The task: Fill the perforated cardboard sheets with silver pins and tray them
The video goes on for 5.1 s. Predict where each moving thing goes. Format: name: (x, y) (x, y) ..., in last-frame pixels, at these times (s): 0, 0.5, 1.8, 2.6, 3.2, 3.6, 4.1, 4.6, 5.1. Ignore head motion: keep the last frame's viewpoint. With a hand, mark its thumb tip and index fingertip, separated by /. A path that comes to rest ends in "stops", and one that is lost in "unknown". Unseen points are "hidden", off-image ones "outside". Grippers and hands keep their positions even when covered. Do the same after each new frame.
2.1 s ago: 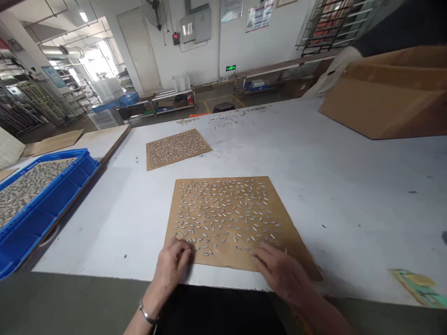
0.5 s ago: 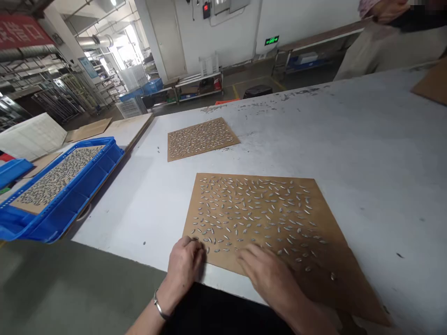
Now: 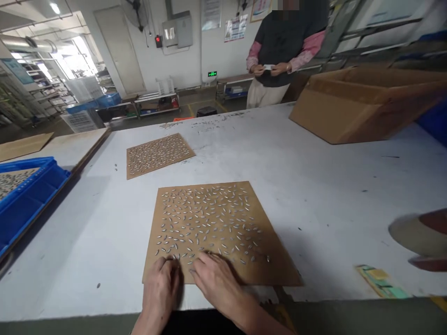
left hand: (174, 266)/(179, 269) (220, 231)/(222, 238) (172, 245)/(177, 250) (164, 248)/(170, 251) (162, 272)/(166, 277) (164, 272)/(169, 278) (181, 266)/(184, 272) (200, 255)/(202, 261) (180, 255)/(186, 258)
right hand: (200, 266)/(199, 273) (254, 236)/(252, 240) (240, 221)/(241, 230) (231, 216)/(231, 222) (188, 260)/(190, 269) (204, 254)/(205, 262) (215, 264)/(215, 274) (225, 258)/(225, 268) (222, 255)/(220, 263)

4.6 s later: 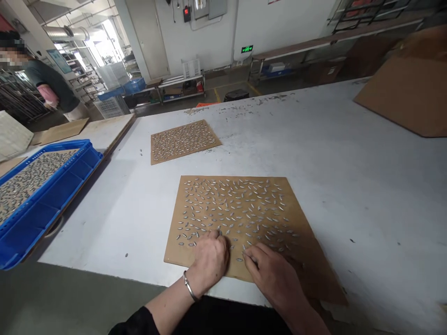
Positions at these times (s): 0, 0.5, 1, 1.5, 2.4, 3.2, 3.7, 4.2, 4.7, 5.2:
left hand: (221, 245)/(222, 251) (201, 242)/(206, 246) (176, 250)/(182, 252) (177, 248)/(182, 253) unknown
right hand: (249, 253)/(248, 263) (245, 250)/(242, 256) (209, 249)/(210, 259) (203, 243)/(202, 251) (251, 258)/(251, 262) (287, 210)/(283, 214) (250, 198)/(250, 203) unknown

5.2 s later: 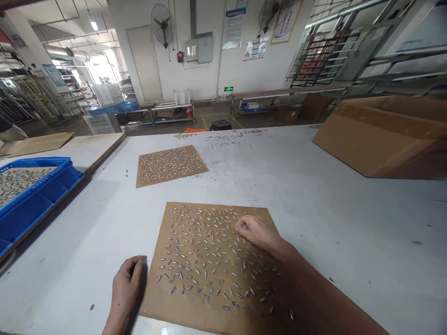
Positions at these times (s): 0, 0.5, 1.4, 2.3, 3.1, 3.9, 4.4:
right hand: (239, 229)/(240, 234) (241, 252)/(243, 261) (214, 217)/(215, 224) (173, 211)/(172, 213) (191, 244)/(195, 251) (274, 221)/(270, 224) (267, 221)/(262, 223)

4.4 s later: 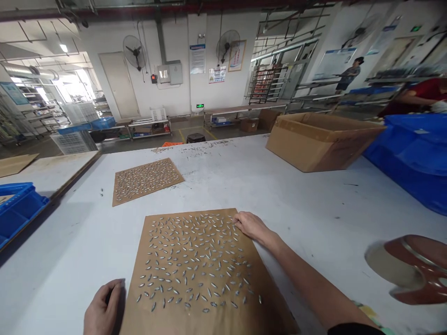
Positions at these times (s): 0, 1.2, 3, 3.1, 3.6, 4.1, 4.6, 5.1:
left hand: (120, 285)/(121, 286) (120, 287)/(122, 284) (120, 284)/(122, 283) (120, 283)/(122, 281) (128, 267)/(136, 272) (128, 265)/(133, 270) (127, 265)/(132, 270) (130, 266)/(135, 274)
right hand: (238, 222)/(235, 224) (234, 251)/(235, 259) unknown

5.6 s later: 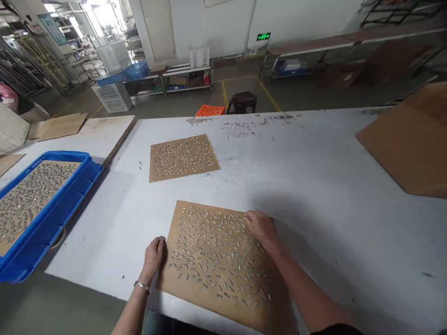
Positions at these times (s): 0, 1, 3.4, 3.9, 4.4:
cardboard sheet with silver pins: (220, 258) (220, 258) (204, 258) (124, 248) (35, 255)
left hand: (163, 240)/(165, 243) (162, 239)/(165, 242) (145, 243)/(144, 251) (66, 268)/(74, 273) outside
right hand: (246, 218)/(244, 220) (228, 250)/(226, 254) (263, 238)/(258, 243) unknown

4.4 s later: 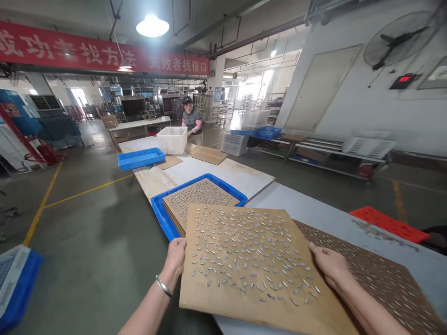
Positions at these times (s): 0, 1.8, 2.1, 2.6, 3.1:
cardboard sheet with silver pins: (248, 259) (203, 207) stops
left hand: (191, 240)/(187, 248) (177, 220)/(176, 220) (175, 220)/(175, 221) (174, 219)/(172, 222) (176, 215)/(170, 221)

